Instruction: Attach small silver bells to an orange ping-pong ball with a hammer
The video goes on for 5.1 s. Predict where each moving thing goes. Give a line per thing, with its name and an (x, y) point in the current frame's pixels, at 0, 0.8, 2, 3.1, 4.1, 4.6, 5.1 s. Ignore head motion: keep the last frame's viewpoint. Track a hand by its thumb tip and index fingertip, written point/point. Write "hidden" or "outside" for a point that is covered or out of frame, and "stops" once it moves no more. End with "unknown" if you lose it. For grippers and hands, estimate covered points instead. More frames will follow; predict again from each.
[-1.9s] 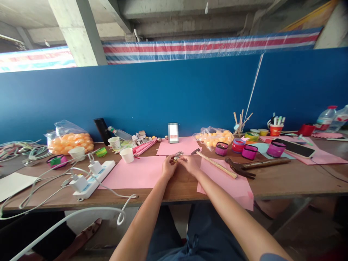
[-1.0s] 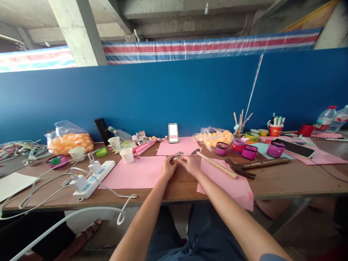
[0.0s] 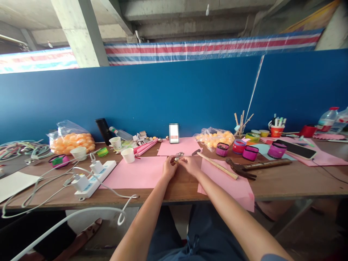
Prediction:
small hammer with light wooden handle: (215, 164) (215, 164) (215, 164) (212, 162) (192, 163) stops
right hand: (179, 161)/(179, 163) (179, 161)/(179, 163) (180, 160)/(180, 161) (208, 161)/(207, 161) (193, 163)/(193, 168) stops

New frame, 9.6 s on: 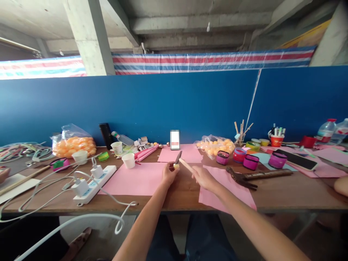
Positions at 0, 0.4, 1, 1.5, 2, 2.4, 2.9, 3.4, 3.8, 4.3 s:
small hammer with light wooden handle: (194, 171) (196, 169) (193, 172) (194, 170) (192, 171) (193, 170) (192, 170) (214, 169) stops
right hand: (192, 167)/(192, 175) (194, 165)/(193, 172) (192, 168)/(192, 175) (192, 167)/(192, 175) (191, 168)/(191, 175) (191, 168)/(191, 175) (191, 168)/(190, 174) (213, 167)/(212, 170) (215, 167)/(212, 170) (213, 165)/(210, 167)

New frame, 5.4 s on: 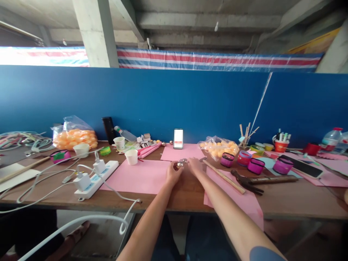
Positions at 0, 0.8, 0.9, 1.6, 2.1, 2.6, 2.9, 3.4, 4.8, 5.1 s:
right hand: (190, 162)/(188, 163) (188, 167)/(183, 167) (188, 168)/(184, 169) (190, 171)/(187, 169) (192, 168)/(189, 166) (198, 167)/(194, 165) (194, 171)/(189, 170) (200, 168)/(195, 165) (194, 172)/(193, 172) (195, 172)/(192, 171)

